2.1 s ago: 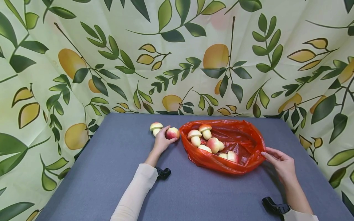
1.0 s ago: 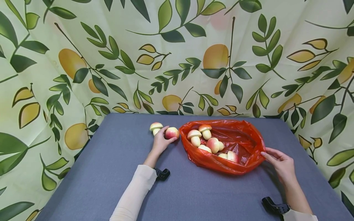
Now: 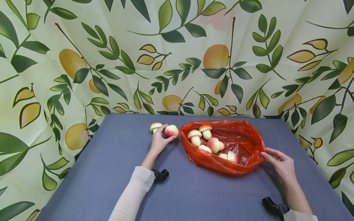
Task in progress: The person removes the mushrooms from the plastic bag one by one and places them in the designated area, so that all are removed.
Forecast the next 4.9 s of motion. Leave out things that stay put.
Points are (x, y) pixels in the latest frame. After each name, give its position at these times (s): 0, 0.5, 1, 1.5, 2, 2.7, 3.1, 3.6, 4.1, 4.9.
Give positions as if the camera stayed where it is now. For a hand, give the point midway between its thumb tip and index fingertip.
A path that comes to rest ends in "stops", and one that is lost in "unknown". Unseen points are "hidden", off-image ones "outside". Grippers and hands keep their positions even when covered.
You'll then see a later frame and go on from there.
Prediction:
red-capped toy mushroom: (171, 131) (171, 129) (173, 130) (176, 131) (179, 131) (183, 132) (185, 132) (189, 134) (192, 134) (197, 135)
left hand: (173, 131) (173, 130) (174, 131) (177, 132) (180, 132) (185, 133) (187, 133) (191, 134) (194, 134) (200, 136)

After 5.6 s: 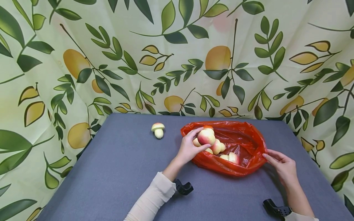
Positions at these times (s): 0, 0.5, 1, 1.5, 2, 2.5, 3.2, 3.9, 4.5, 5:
red-capped toy mushroom: (206, 137) (208, 136) (212, 138) (214, 139) (218, 139) (221, 139) (225, 138) (227, 139) (235, 144) (235, 144)
left hand: (209, 138) (211, 137) (215, 139) (218, 139) (221, 139) (224, 139) (228, 138) (232, 138) (232, 139) (227, 139)

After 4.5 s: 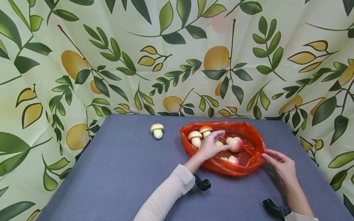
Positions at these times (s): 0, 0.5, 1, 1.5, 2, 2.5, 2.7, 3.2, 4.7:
left hand: (231, 139) (226, 139) (220, 137) (213, 135) (207, 133) (202, 132) (200, 132) (195, 131) (180, 129)

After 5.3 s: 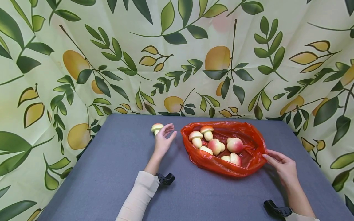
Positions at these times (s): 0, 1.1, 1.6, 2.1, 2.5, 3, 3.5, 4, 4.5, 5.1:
left hand: (176, 129) (168, 129) (164, 128) (160, 128) (158, 128) stops

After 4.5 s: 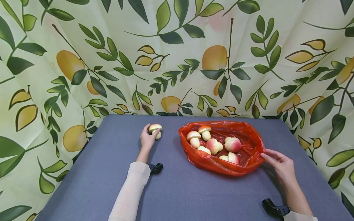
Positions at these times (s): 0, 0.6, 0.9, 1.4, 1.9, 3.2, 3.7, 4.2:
red-capped toy mushroom: (156, 131) (156, 131) (156, 131) (156, 131) (156, 131) (158, 128) (161, 127) (164, 126)
left hand: (155, 127) (154, 127) (154, 127) (154, 127) (155, 126) (157, 124) (160, 123) (162, 122)

